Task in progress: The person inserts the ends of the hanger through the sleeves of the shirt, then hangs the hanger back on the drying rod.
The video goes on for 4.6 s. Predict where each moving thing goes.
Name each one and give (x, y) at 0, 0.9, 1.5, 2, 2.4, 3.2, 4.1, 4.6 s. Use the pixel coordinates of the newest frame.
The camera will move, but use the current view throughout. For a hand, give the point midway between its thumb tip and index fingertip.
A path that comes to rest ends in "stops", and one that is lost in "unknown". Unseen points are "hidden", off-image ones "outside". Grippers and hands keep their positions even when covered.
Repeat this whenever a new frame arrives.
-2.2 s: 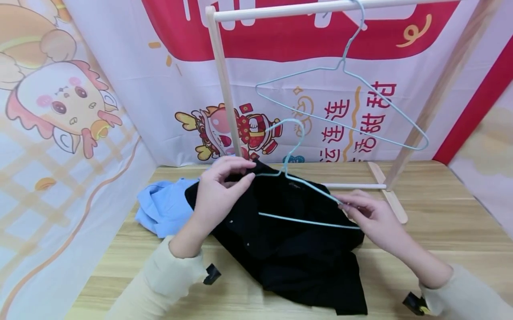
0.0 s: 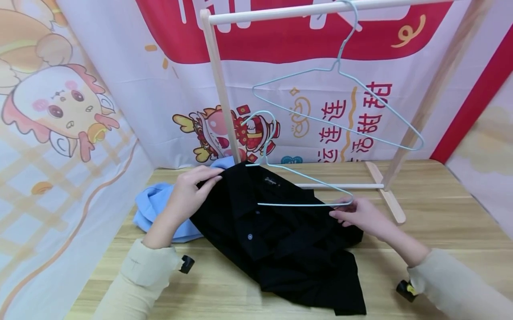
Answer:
black button-up shirt: (277, 233) (280, 232) (284, 236) (289, 230) (296, 230) (304, 222) (300, 221) (300, 227)
light blue wire hanger: (266, 182) (265, 185) (274, 191) (272, 180) (281, 179) (292, 175) (277, 165) (293, 174)
left hand: (218, 175) (218, 178) (231, 185) (231, 177) (240, 177) (250, 178) (232, 169) (244, 172)
right hand: (326, 210) (358, 192) (367, 181) (380, 157) (364, 172) (305, 237) (362, 156) (360, 172)

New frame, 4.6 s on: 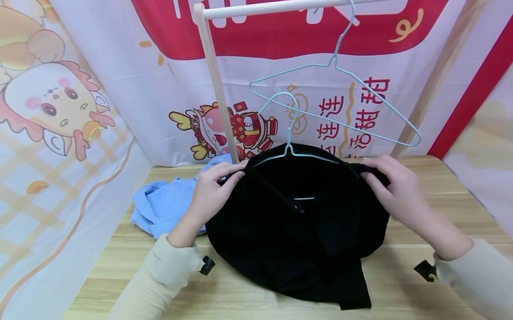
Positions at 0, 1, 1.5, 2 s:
black button-up shirt: (298, 224) (302, 225) (308, 211) (325, 213)
light blue wire hanger: (290, 172) (308, 174) (315, 152) (344, 154)
left hand: (241, 170) (237, 174) (235, 156) (242, 157)
right hand: (357, 168) (366, 176) (387, 151) (416, 159)

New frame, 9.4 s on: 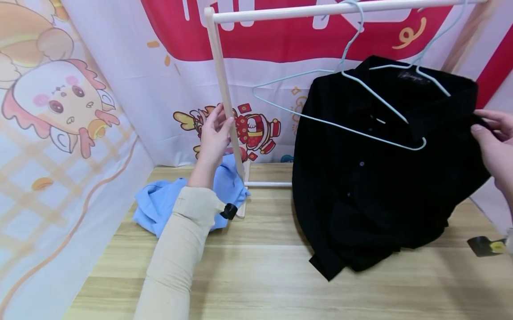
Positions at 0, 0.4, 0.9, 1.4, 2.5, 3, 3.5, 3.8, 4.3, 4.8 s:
left hand: (225, 109) (225, 112) (223, 116) (218, 122) (193, 177) (175, 191) (165, 200) (164, 208) (173, 220) (173, 221)
right hand: (472, 115) (484, 106) (491, 95) (456, 97) (278, 162) (250, 184) (232, 203) (227, 204) (220, 207) (220, 202)

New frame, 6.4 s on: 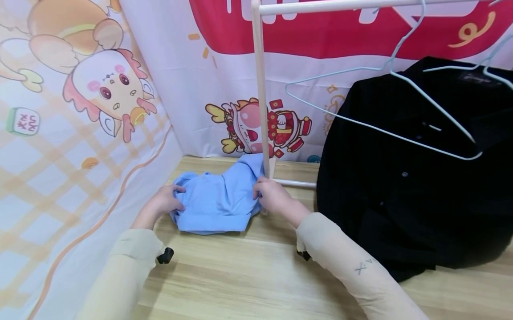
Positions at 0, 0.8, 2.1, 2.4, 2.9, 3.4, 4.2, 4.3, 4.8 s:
light blue collared shirt: (218, 200) (216, 210) (221, 221) (233, 226) (263, 233) (290, 248) (294, 251) stops
right hand: (256, 198) (251, 208) (262, 212) (277, 217) (311, 227) (342, 244) (346, 249) (347, 249) (358, 249)

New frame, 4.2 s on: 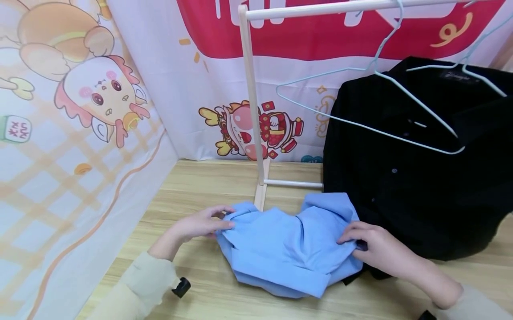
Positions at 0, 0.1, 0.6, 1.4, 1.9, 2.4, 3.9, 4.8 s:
left hand: (231, 218) (229, 217) (223, 213) (241, 256) (242, 250) (252, 221) (268, 194) (249, 185)
right hand: (339, 246) (341, 245) (350, 245) (325, 276) (316, 275) (327, 235) (336, 200) (323, 207)

